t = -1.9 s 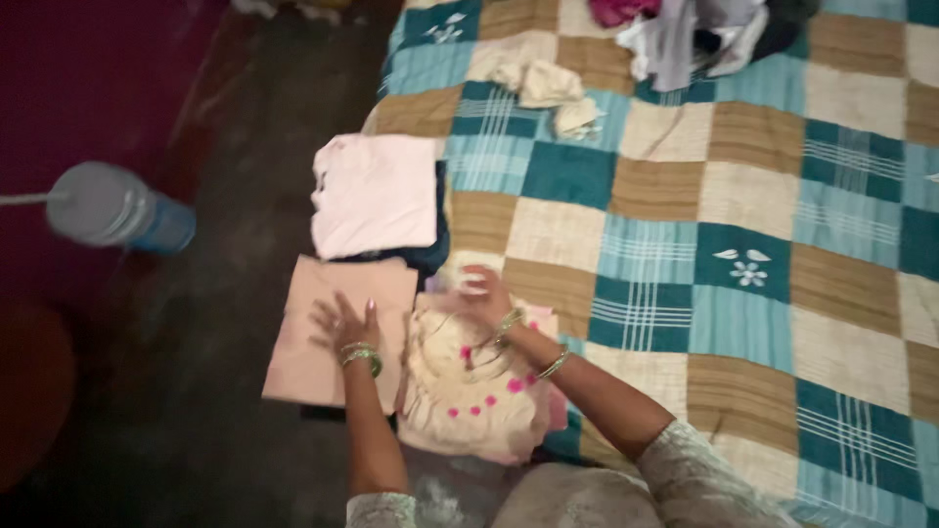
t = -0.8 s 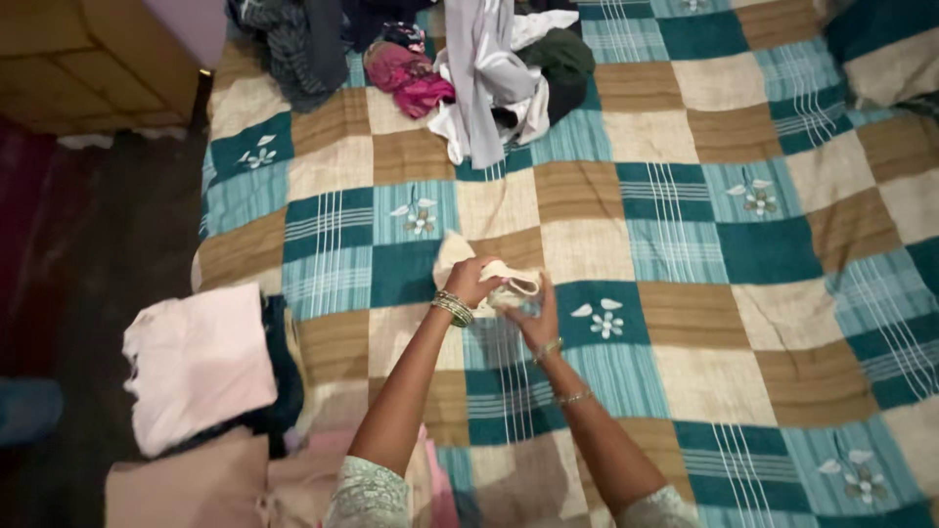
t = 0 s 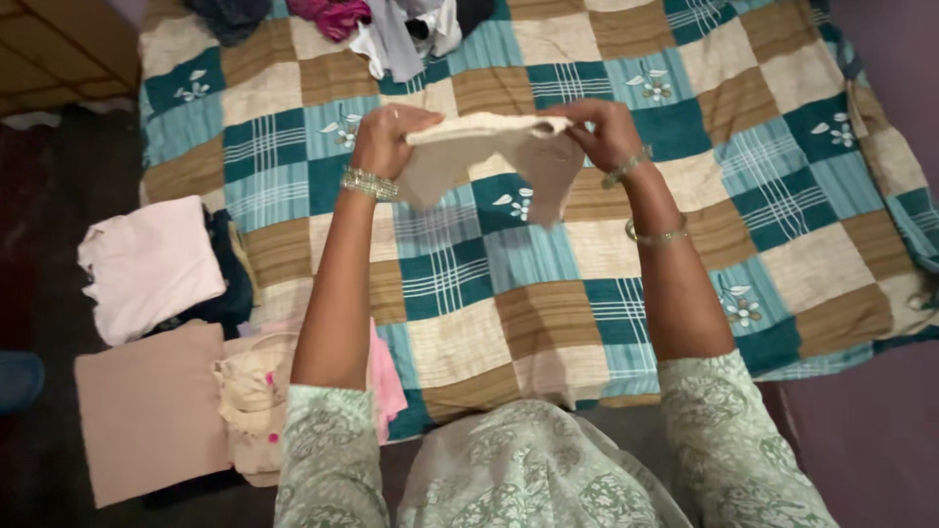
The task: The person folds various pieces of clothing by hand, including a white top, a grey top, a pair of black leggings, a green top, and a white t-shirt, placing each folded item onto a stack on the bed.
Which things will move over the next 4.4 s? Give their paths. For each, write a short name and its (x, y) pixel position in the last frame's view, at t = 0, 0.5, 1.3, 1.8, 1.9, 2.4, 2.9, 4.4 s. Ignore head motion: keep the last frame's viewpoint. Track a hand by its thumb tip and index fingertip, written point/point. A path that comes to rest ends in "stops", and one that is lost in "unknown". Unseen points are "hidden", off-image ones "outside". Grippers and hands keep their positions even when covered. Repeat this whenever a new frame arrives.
small cream pants: (491, 150) (506, 264) (499, 264) (508, 263) (510, 258) (508, 245) (501, 240) (510, 264)
left hand: (408, 132)/(436, 116) (475, 333)/(476, 308) (516, 336)/(508, 333) (533, 336)/(487, 280) (532, 337)/(487, 279) (537, 337)/(487, 278) (529, 335)/(489, 280) (489, 206)/(466, 192)
right hand: (567, 126)/(552, 110) (565, 278)/(568, 260) (579, 214)/(592, 200) (562, 217)/(563, 206) (577, 213)/(578, 197) (511, 185)/(506, 178) (486, 186)/(480, 182) (557, 188)/(567, 176)

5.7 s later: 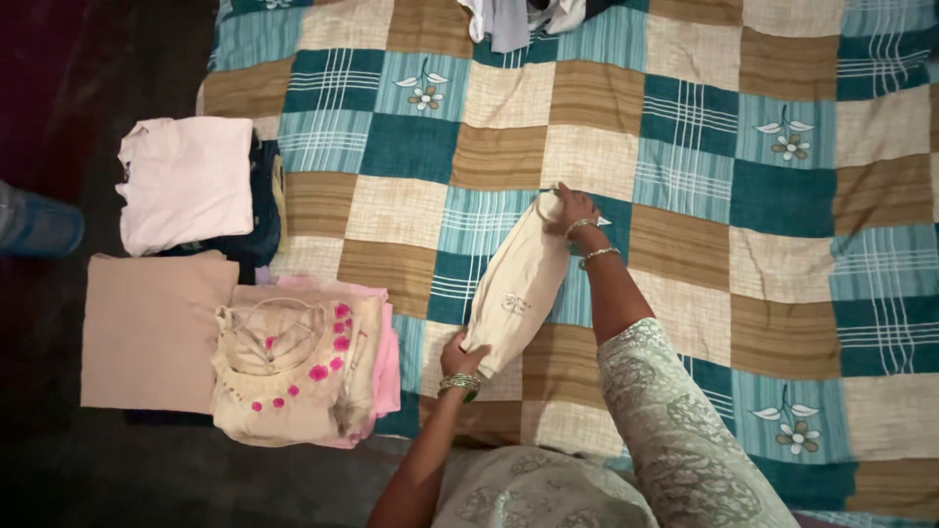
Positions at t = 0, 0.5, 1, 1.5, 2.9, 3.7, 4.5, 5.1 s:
small cream pants: (519, 285) (571, 296) (583, 307) (575, 305) (420, 248) (335, 240) stops
grey track pants with white stripes: (505, 22) (505, 22) (505, 22) (505, 22) (505, 22) (505, 22) (544, 9) (502, 232)
left hand: (492, 344)/(466, 328) (485, 276)/(469, 268) (491, 273)/(470, 269) (501, 282)/(472, 272) (387, 240)/(370, 230) (461, 114)/(442, 100) (556, 223)/(558, 222) (483, 190)/(499, 188)
right hand: (542, 228)/(559, 183) (659, 270)/(679, 274) (506, 313)/(507, 285) (656, 300)/(701, 295) (450, 261)/(464, 243) (557, 239)/(582, 225) (561, 235)/(579, 224) (534, 386)/(513, 364)

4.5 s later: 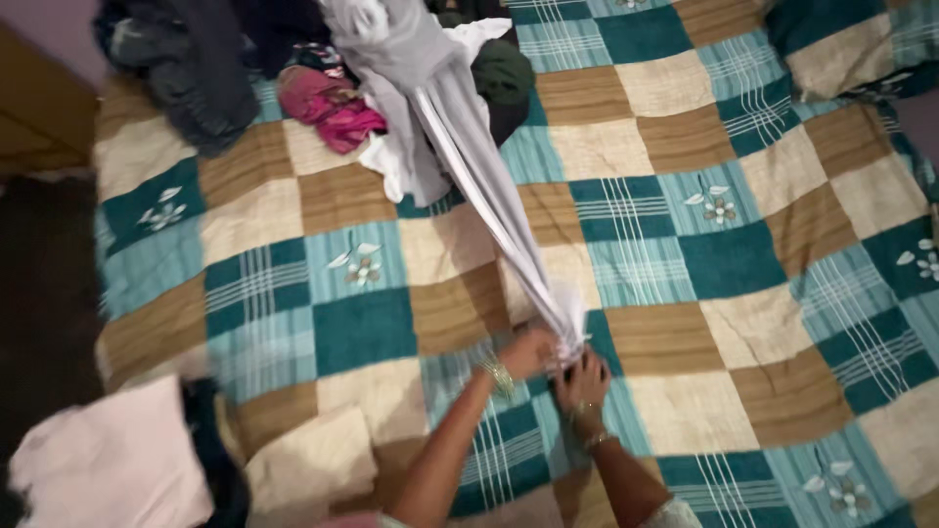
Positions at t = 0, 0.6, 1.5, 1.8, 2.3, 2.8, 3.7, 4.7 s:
grey track pants with white stripes: (462, 154) (511, 417) (665, 427) (658, 414) (761, 447) (875, 275) outside (773, 389)
left hand: (545, 351)/(545, 348) (469, 362)/(480, 345) (624, 483)/(613, 465) (734, 458)/(749, 438) (793, 417)/(818, 409) (530, 193)/(535, 181) (702, 68)/(709, 62) (662, 410)/(646, 398)
right hand: (556, 364)/(567, 344) outside (746, 426)/(740, 417) (762, 422)/(775, 403) (753, 409)/(758, 397) outside outside (875, 455)/(854, 437)

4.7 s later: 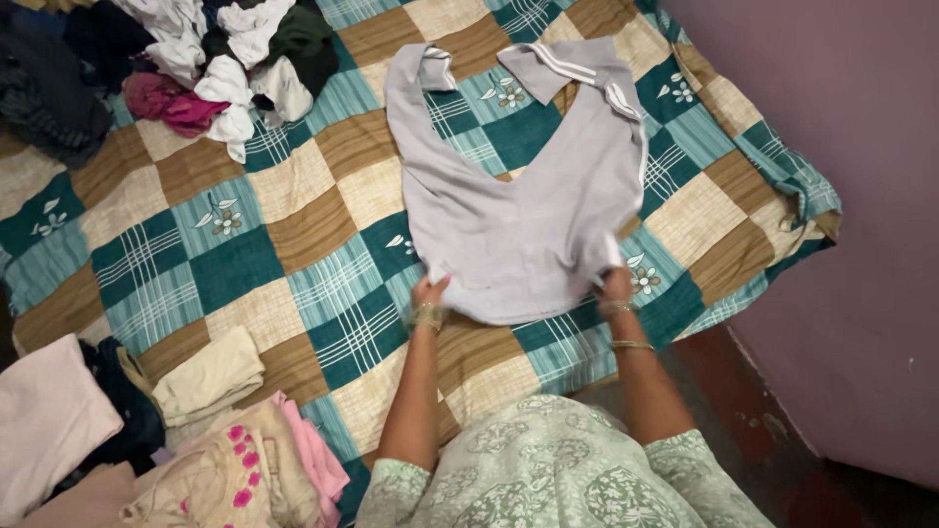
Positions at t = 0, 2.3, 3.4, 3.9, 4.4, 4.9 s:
grey track pants with white stripes: (521, 227) (364, 201) (476, 241) (469, 225) (477, 223) (471, 231)
right hand: (605, 253)/(596, 248) (609, 157)/(611, 138) (601, 187)/(612, 196) (629, 162)/(640, 154) (667, 147)/(692, 139) (653, 166)/(686, 167)

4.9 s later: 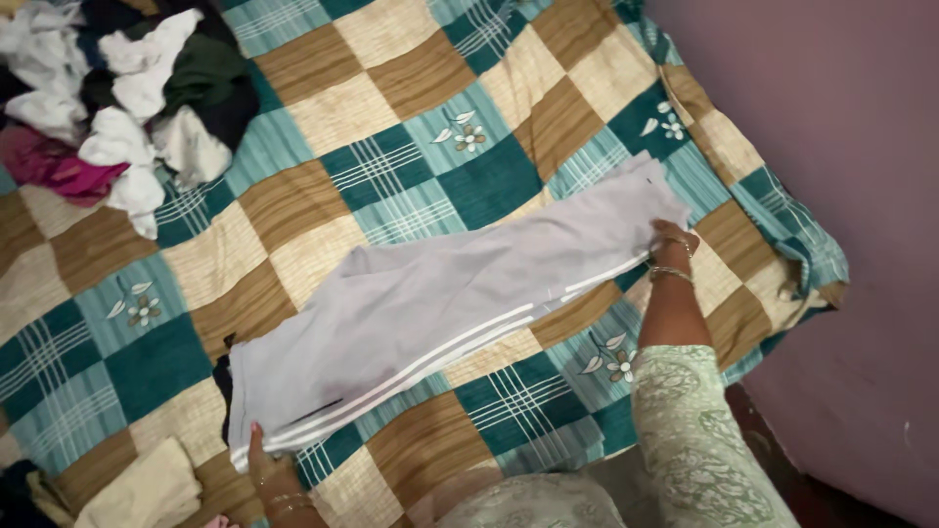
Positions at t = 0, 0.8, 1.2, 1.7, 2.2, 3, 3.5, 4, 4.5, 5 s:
grey track pants with white stripes: (448, 305) (479, 357) (489, 348) (480, 363) (442, 380) (384, 416) (375, 408) (315, 441) (284, 457) (251, 503)
left hand: (255, 424)/(255, 417) (271, 494)/(254, 514) (352, 337)/(331, 320) (394, 395)/(387, 372) (431, 391)/(418, 364) (446, 361)/(449, 348) (381, 397)/(373, 386) (386, 434)/(382, 412) (271, 499)/(295, 500) (228, 511)/(234, 514)
right hand: (654, 213)/(692, 212) (713, 269)/(730, 259) (668, 249)/(688, 231) (678, 271)/(741, 258) (574, 300)/(568, 287) (493, 334)/(502, 302) (458, 369)/(478, 335) (371, 388)/(375, 342) (338, 417)/(356, 378) (321, 422)/(319, 428)

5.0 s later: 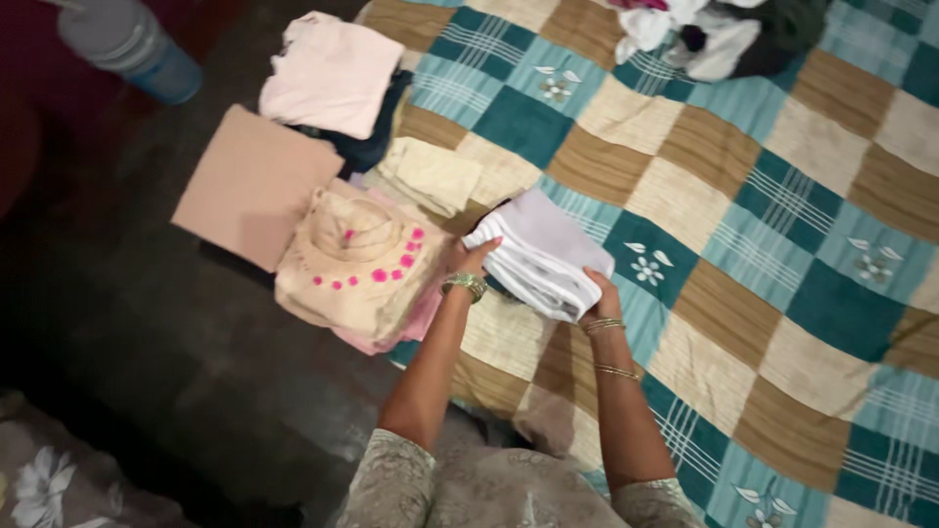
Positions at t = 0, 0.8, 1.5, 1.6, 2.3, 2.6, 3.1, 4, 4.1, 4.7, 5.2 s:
grey track pants with white stripes: (538, 255) (248, 180) (254, 188) stops
black trousers with white lining: (722, 47) (722, 47) (722, 47) (722, 47) (699, 35) (733, 78) (640, 230) (740, 272) (706, 286) (693, 291) (654, 336)
left hand: (497, 239)/(478, 243) (200, 204)/(195, 211) (306, 188)/(271, 167) (311, 173)/(274, 148) (558, 211)/(537, 141) (553, 216)/(537, 151) (600, 253)/(583, 244) (563, 205)/(543, 227) (563, 207)/(543, 229) (531, 242)/(527, 240) (630, 323)/(636, 322)
right hand: (587, 269)/(576, 270) (291, 212)/(302, 197) (451, 185)/(465, 161) (521, 182)/(539, 169) (687, 51)/(698, 43) (751, 146)/(760, 127) (625, 315)/(619, 307) (878, 362)/(870, 360) (834, 379)/(828, 381) (791, 385)/(799, 380) (760, 432)/(765, 424)

